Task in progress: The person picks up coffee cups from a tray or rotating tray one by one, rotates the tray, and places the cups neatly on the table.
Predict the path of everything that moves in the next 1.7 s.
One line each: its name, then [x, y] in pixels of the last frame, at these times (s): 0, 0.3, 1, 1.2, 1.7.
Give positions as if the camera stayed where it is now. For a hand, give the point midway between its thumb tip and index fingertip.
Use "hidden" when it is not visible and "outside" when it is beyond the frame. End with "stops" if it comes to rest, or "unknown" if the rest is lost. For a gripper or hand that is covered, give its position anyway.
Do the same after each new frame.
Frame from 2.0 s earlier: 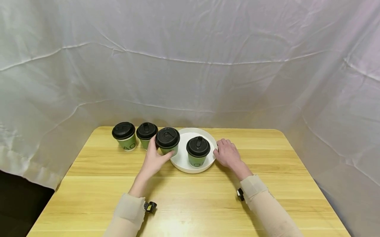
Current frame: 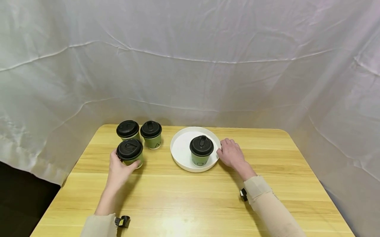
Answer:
left hand: [131, 155] [127, 155] [123, 153] [121, 152] [124, 142]

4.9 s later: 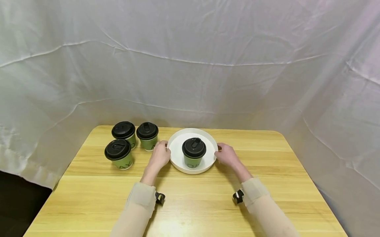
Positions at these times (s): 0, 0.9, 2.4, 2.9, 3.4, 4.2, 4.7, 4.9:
green paper coffee cup with black lid: [194, 153] [189, 152] [183, 148] [181, 145] [180, 144] [179, 141] stops

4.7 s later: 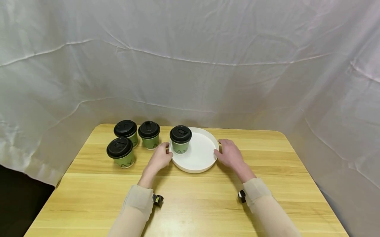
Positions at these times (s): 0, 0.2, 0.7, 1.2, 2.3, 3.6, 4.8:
green paper coffee cup with black lid: [180, 140] [180, 140] [180, 140] [180, 140] [180, 139] [180, 139] [171, 139]
left hand: [171, 147] [171, 148] [171, 148] [171, 147] [179, 138] [180, 137] [172, 138]

